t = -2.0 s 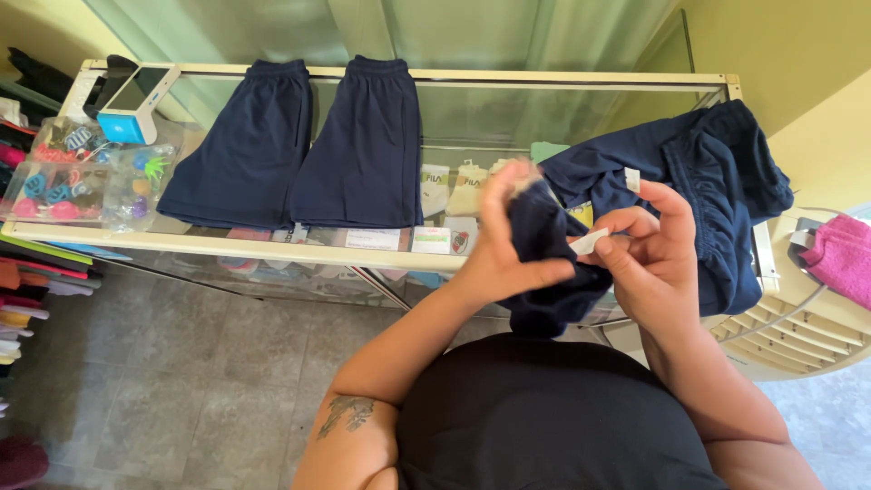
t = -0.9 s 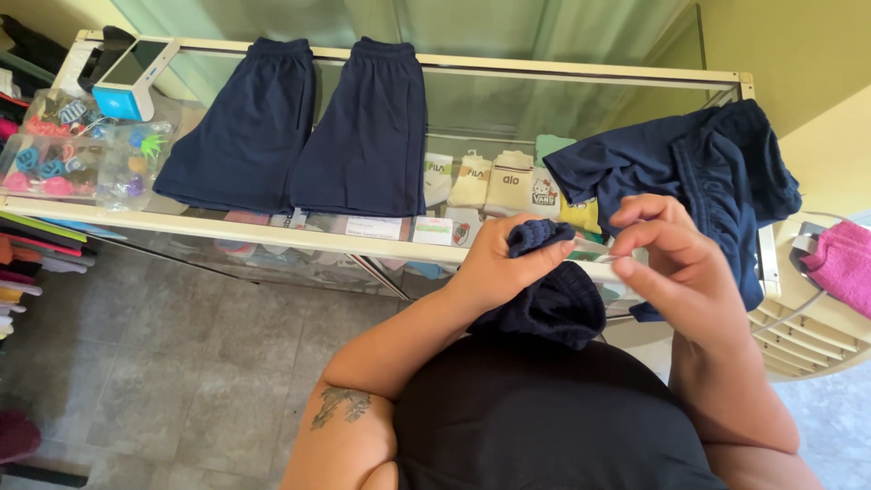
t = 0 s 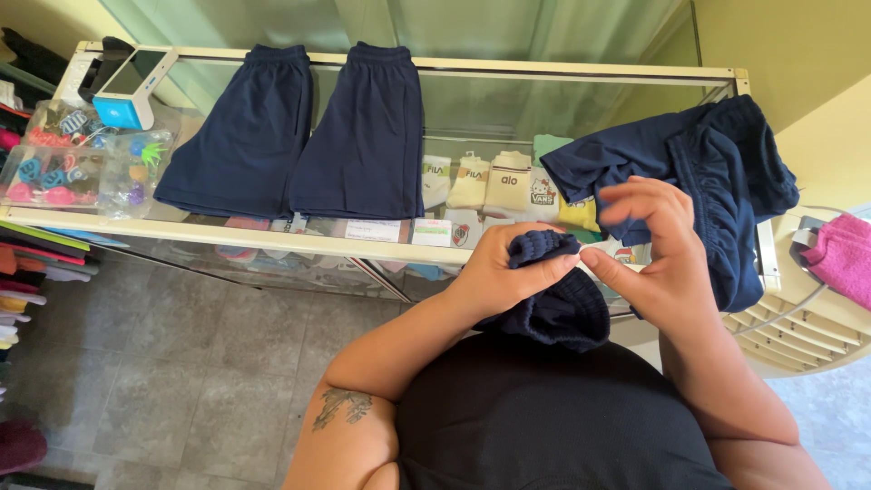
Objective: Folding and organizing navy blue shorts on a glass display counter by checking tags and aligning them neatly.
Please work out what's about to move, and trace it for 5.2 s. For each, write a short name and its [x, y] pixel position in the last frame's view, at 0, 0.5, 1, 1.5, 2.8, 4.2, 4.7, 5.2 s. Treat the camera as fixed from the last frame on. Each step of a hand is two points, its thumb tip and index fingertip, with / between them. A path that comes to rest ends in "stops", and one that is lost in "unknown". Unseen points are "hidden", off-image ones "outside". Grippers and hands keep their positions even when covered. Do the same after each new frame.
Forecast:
navy blue shorts: [551, 297] [554, 294] [557, 295] [558, 297] [556, 296] [594, 269] [569, 234] [601, 170]
left hand: [572, 261]/[570, 253] [572, 254]/[569, 240] [571, 257]/[567, 242] [575, 258]/[572, 246] [576, 254]/[571, 248] [550, 312]/[585, 312] [487, 222]/[471, 222] [498, 118]/[479, 33]
right hand: [582, 251]/[608, 221] [589, 239]/[583, 250] [583, 246]/[583, 268] [588, 248]/[583, 266] [588, 250]/[577, 268] [622, 220]/[614, 194] [712, 194]/[711, 169] [736, 112]/[787, 83]

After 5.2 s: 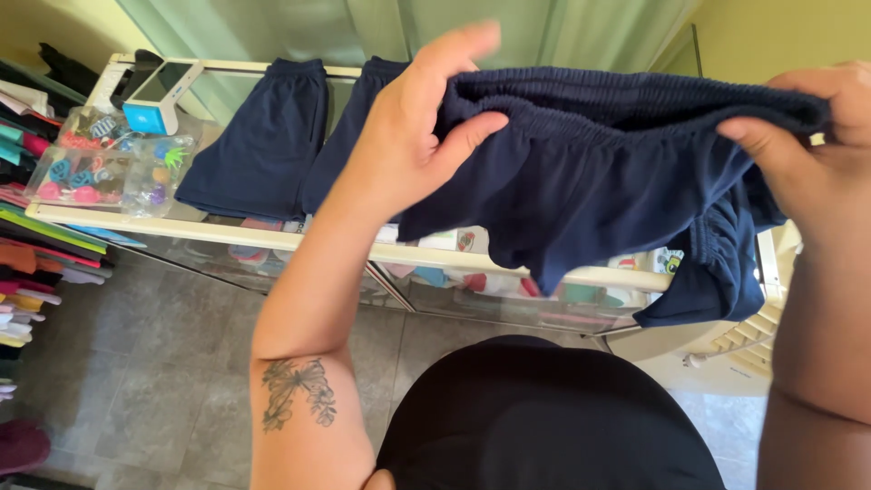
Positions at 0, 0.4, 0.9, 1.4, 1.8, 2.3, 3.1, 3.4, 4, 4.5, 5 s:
navy blue shorts: [599, 170] [552, 158] [568, 227] [531, 284] [528, 240] [606, 176] [423, 137] [385, 141] [366, 130] [371, 136] [372, 121]
left hand: [502, 118]/[486, 40] [487, 93]/[473, 46] [415, 229]/[383, 175] [551, 169]/[583, 143] [530, 184]/[611, 37] [522, 252]/[528, 207] [339, 203]/[331, 187] [324, 174]/[315, 166] [325, 151]/[307, 127] [387, 195]/[373, 149] [366, 177]/[350, 140]
right hand: [726, 119]/[773, 92] [674, 119]/[700, 104] [735, 256]/[790, 212] [618, 227]/[659, 194] [590, 212]/[598, 70] [672, 81]/[708, 38] [487, 36]/[499, 16] [420, 36]/[430, 42] [393, 76]/[384, 47] [355, 97]/[358, 61] [369, 174]/[378, 135]

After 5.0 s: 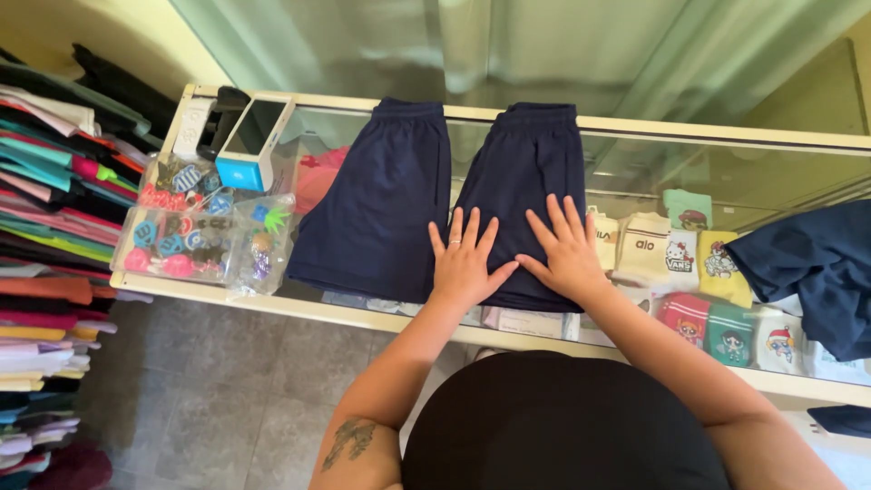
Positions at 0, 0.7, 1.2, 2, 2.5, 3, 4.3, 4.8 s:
navy blue shorts: [524, 197] [522, 201] [535, 204] [527, 204] [537, 227] [763, 312] outside outside
left hand: [517, 267]/[495, 219] [474, 251]/[460, 235] [470, 258]/[446, 241] [471, 250]/[461, 228] [532, 207]/[514, 194] [708, 257]/[711, 240] outside outside
right hand: [516, 259]/[527, 212] [526, 260]/[524, 239] [548, 224]/[544, 209] [548, 143]/[556, 95] [556, 250]/[568, 218] [795, 308]/[789, 266] outside outside

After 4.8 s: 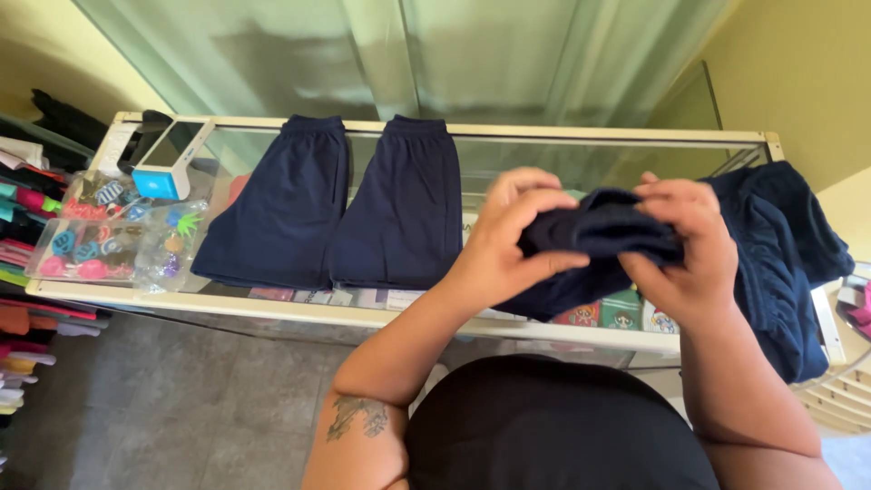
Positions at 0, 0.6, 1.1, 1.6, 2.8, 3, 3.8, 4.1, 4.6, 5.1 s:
navy blue shorts: [585, 252] [533, 222] [522, 207] [529, 213] stops
navy blue shorts: [769, 286] [769, 286] [769, 286] [811, 243] outside outside outside outside outside [870, 217]
left hand: [583, 262]/[573, 202] [511, 165]/[481, 130] [487, 243]/[491, 206] [558, 276]/[556, 252] [684, 275]/[686, 245] [684, 272]/[685, 242] [681, 262]/[665, 237] [675, 262]/[657, 229] [667, 254]/[662, 267] [692, 272]/[681, 268]
right hand: [623, 237]/[647, 210] [561, 124]/[566, 97] [509, 262]/[519, 221] [721, 283]/[772, 258] [757, 278]/[744, 262] [756, 274]/[745, 259] [723, 268]/[731, 261] [708, 280]/[712, 275] [688, 310]/[693, 307] [720, 281]/[722, 282]

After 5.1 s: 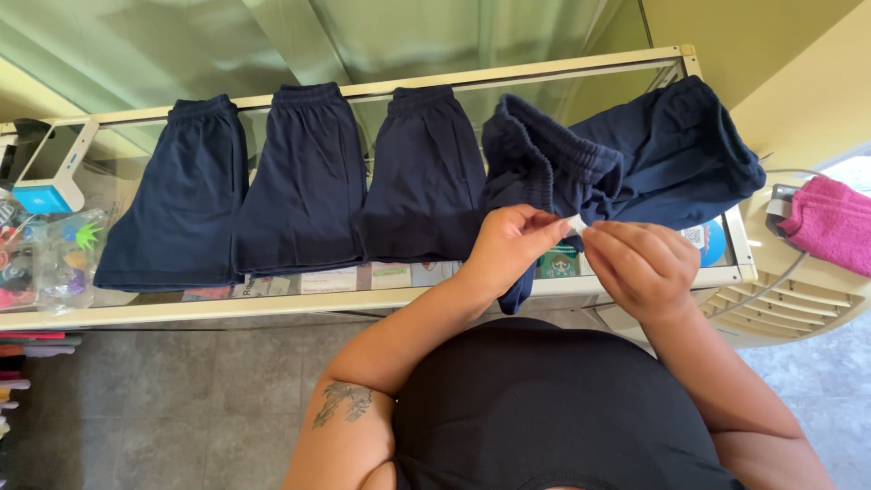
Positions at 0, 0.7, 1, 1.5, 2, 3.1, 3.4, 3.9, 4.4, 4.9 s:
navy blue shorts: [547, 184] [548, 181] [544, 180] [548, 180] [543, 181] [540, 179] [539, 181] [571, 223] [596, 268] [617, 308]
left hand: [570, 224]/[564, 221] [570, 230]/[568, 221] [563, 225]/[560, 216] [558, 218]/[551, 212] [566, 228]/[555, 226] [563, 222]/[548, 224] [560, 227]/[553, 218] [537, 237]/[524, 211] [521, 231]/[585, 210] [548, 264]/[613, 272]
right hand: [583, 234]/[585, 235] [583, 233]/[582, 232] [583, 236]/[572, 229] [580, 245]/[585, 225] [563, 229]/[566, 266] [577, 242]/[580, 233] [576, 209]/[585, 190] [603, 226]/[618, 217] [639, 300]/[650, 288] [679, 368]/[697, 361]

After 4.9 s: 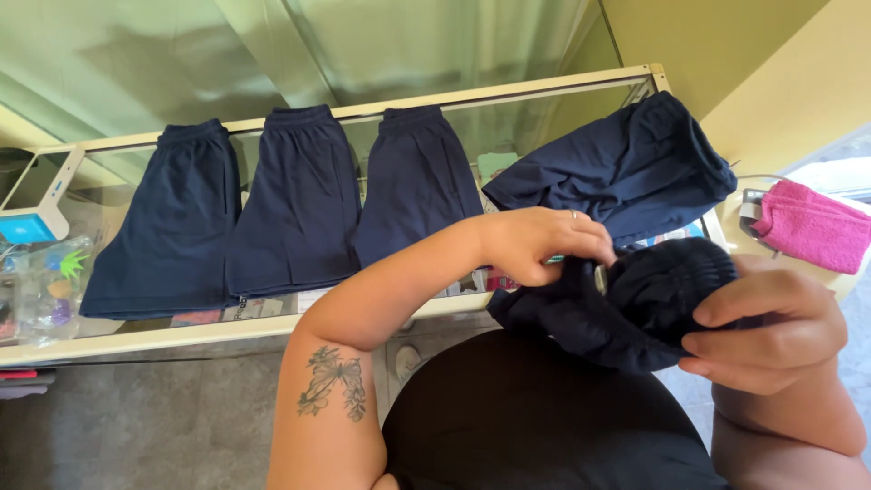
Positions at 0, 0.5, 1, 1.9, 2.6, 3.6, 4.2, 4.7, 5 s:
navy blue shorts: [619, 302] [669, 263] [619, 278] [568, 278] [551, 281] [546, 239] [526, 230] [523, 256] [507, 251]
left hand: [547, 268]/[609, 271] [532, 256]/[516, 261] [525, 251]/[513, 259] [536, 285]/[532, 269] [491, 283]/[500, 254] [511, 227]/[500, 190] [500, 193]/[478, 161] [492, 241]/[491, 204] [427, 237]/[544, 148]
right hand: [681, 357]/[698, 349] [733, 331]/[740, 311] [687, 363]/[703, 292] [569, 287]/[578, 284] [557, 265]/[566, 175] [540, 250]/[568, 237] [545, 347]/[533, 287] [621, 367]/[598, 366] [569, 261]/[559, 279]

